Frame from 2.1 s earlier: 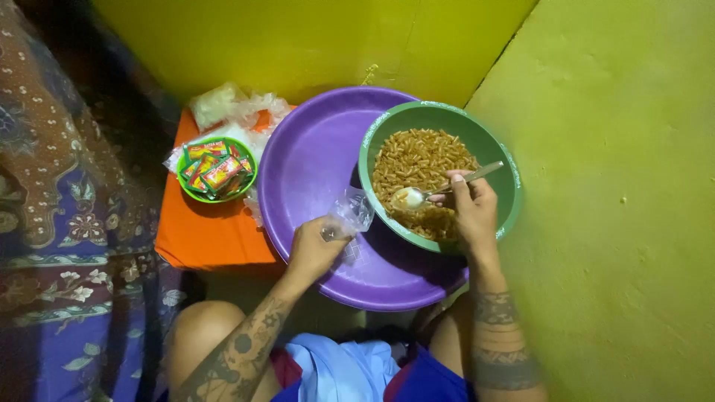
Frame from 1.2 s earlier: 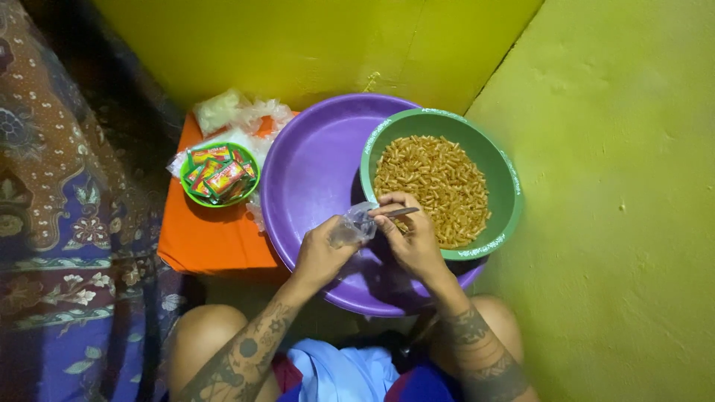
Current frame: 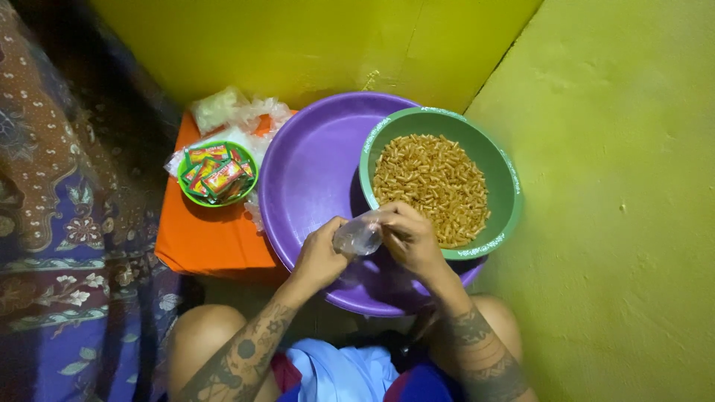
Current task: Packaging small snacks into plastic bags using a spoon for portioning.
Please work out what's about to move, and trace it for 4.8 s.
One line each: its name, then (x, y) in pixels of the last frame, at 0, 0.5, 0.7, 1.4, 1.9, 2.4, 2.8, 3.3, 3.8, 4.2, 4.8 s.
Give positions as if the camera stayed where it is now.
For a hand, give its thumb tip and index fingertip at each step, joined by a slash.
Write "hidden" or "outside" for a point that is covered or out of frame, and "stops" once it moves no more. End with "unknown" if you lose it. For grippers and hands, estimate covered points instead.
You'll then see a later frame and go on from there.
metal spoon: (385, 228) (382, 232) (383, 232) (375, 237) (373, 240) (437, 193) (482, 195) (472, 192) (442, 195) (445, 192) (374, 222)
small clear plastic bag: (359, 234) (358, 236) (358, 235) (355, 233) (353, 234) (336, 214) (203, 170) (309, 206) (346, 226) stops
left hand: (351, 253)/(356, 235) (353, 254)/(357, 236) (351, 254)/(358, 236) (350, 254)/(357, 246) (355, 258)/(356, 236) (337, 237)/(327, 215) (254, 191)/(243, 181) (328, 245)/(320, 227) (351, 251)/(342, 233) (348, 253)/(342, 233) (358, 251)/(353, 231)
right hand: (373, 224)/(365, 223) (369, 228)/(367, 234) (370, 228)/(369, 236) (366, 240)/(362, 245) (362, 238)/(353, 233) (440, 188)/(430, 181) (477, 191)/(475, 200) (469, 187)/(463, 194) (429, 197)/(428, 205) (440, 188)/(431, 188) (366, 224)/(359, 219)

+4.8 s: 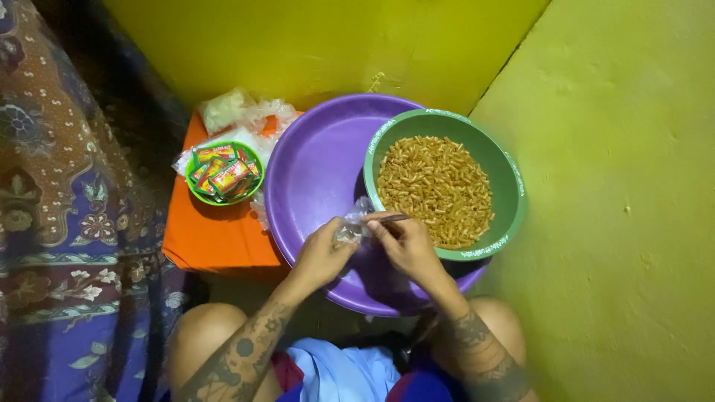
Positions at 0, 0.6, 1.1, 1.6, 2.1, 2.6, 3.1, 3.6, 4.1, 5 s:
metal spoon: (378, 221) (378, 227) (381, 230) (387, 232) (391, 228) (384, 227) (378, 234) (379, 235) (383, 241) (511, 208)
small clear plastic bag: (354, 223) (355, 230) (356, 229) (363, 233) (361, 232) (361, 234) (352, 226) (354, 226) (355, 235) (220, 178)
left hand: (361, 251)/(356, 230) (357, 248)/(358, 233) (360, 245)/(357, 234) (362, 259)/(362, 237) (359, 250)/(356, 231) (375, 275)/(372, 235) (360, 252)/(349, 224) (329, 209)/(354, 212) (328, 210)/(354, 214) (213, 175)/(231, 173)
right hand: (369, 223)/(362, 219) (369, 233)/(363, 229) (366, 232)/(359, 229) (371, 227)/(364, 226) (375, 224)/(368, 221) (370, 228)/(359, 229) (364, 233)/(356, 230) (371, 234)/(362, 230) (370, 246)/(364, 238) (518, 197)/(507, 198)

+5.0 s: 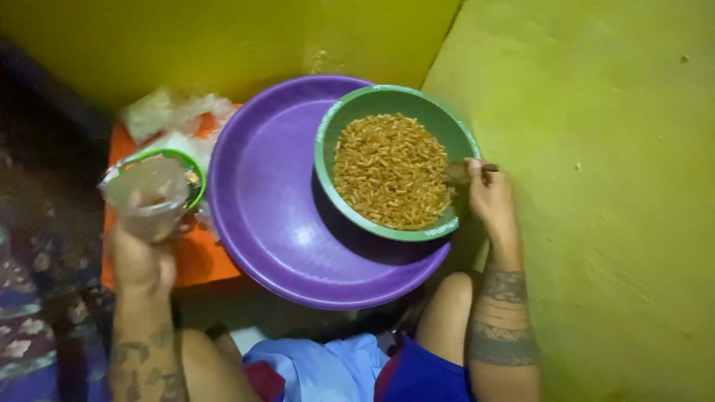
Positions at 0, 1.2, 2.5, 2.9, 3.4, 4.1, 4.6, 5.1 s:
metal spoon: (469, 171) (401, 194) (377, 199) (404, 175) (420, 169) (397, 172) (333, 229) (329, 224)
small clear plastic bag: (147, 195) (267, 218) (282, 219) (284, 220) (281, 207) (303, 211) (303, 228) (307, 221)
left hand: (137, 194)/(161, 187) (246, 207)/(251, 204) (255, 208)/(261, 209) (258, 208)/(264, 211) (254, 205)/(253, 202) (293, 209)/(280, 207) (280, 204)/(297, 210) (282, 205)/(302, 211)
right hand: (473, 160)/(464, 162) (408, 197)/(406, 195) (372, 195)/(366, 192) (386, 174)/(383, 187) (419, 163)/(409, 165) (403, 163)/(393, 158) (315, 231)/(309, 228) (316, 226)/(316, 228)

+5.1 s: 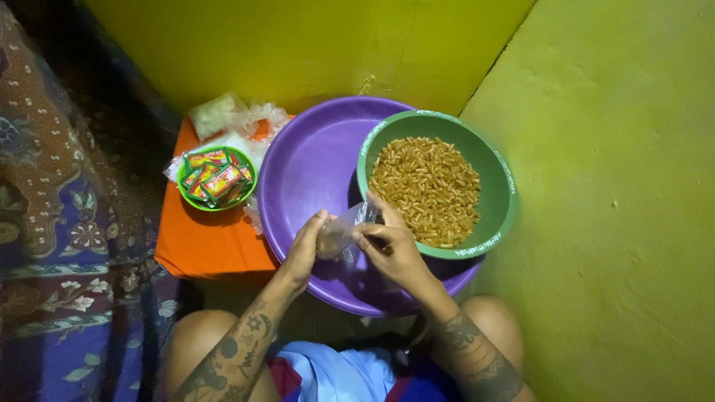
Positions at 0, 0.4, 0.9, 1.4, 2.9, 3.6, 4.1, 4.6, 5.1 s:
metal spoon: (366, 236) (383, 236) (377, 240) (376, 240) (384, 233) (384, 234) (378, 234) (369, 238) (387, 230)
small clear plastic bag: (344, 230) (348, 241) (348, 240) (348, 239) (349, 236) (351, 237) (349, 237) (344, 237) (357, 239)
left hand: (324, 212)/(339, 222) (332, 211)/(350, 224) (339, 210)/(356, 220) (335, 215)/(353, 224) (350, 254)/(351, 231) (349, 253)/(350, 233) (344, 255)/(347, 235) (348, 255)/(347, 231) (366, 266)/(359, 237)
right hand: (354, 236)/(354, 237) (365, 232)/(362, 234) (360, 244)/(361, 242) (355, 238)/(351, 239) (361, 226)/(356, 228) (363, 227)/(357, 230) (359, 234)/(356, 232) (356, 240)/(352, 237) (366, 229)/(366, 230)

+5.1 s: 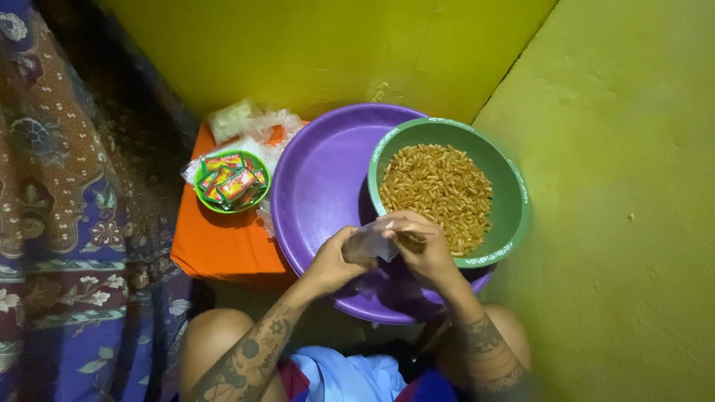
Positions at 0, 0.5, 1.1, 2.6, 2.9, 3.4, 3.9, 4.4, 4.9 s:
metal spoon: (400, 234) (394, 235) (387, 237) (376, 248) (383, 247) (381, 251) (409, 222) (460, 202) (453, 202)
small clear plastic bag: (370, 243) (367, 243) (364, 244) (355, 245) (360, 245) (359, 239) (354, 236) (295, 196) (328, 221)
left hand: (378, 271)/(372, 241) (378, 266)/(370, 230) (381, 268)/(373, 231) (365, 259)/(365, 237) (367, 260)/(368, 234) (360, 260)/(360, 238) (356, 259)/(350, 228) (319, 222)/(299, 206) (340, 234)/(321, 214)
right hand: (380, 233)/(379, 234) (375, 241)/(379, 246) (379, 245)/(379, 245) (365, 252)/(368, 248) (371, 245)/(375, 249) (372, 252)/(371, 249) (394, 223)/(387, 219) (461, 194)/(457, 210) (449, 198)/(439, 197)

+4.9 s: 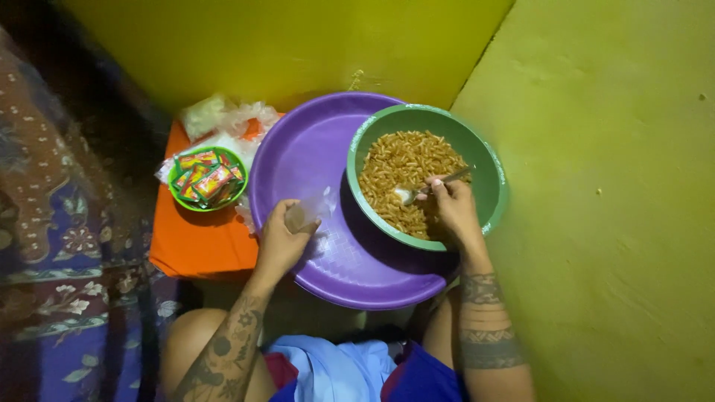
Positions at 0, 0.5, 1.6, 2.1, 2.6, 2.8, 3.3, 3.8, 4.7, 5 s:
metal spoon: (432, 185) (444, 179) (364, 225) (389, 211) (376, 208) (384, 198) (385, 201) (369, 215) (365, 229) (382, 221)
small clear plastic bag: (309, 212) (329, 210) (339, 224) (346, 225) (341, 215) (348, 213) (351, 218) (341, 215) (338, 220) (348, 226)
left hand: (322, 224)/(302, 205) (343, 231)/(328, 219) (330, 229)/(344, 217) (365, 253)/(354, 214) (341, 239)/(334, 219) (354, 233)/(344, 215) (346, 235)/(338, 214) (344, 233)/(334, 212) (347, 240)/(340, 216) (367, 257)/(354, 223)
right hand: (429, 182)/(419, 181) (449, 173)/(439, 168) (346, 230)/(344, 228) (375, 209)/(366, 214) (393, 203)/(380, 202) (407, 193)/(389, 195) (402, 192)/(384, 196) (370, 207)/(360, 209) (351, 234)/(342, 227) (367, 219)/(360, 217)

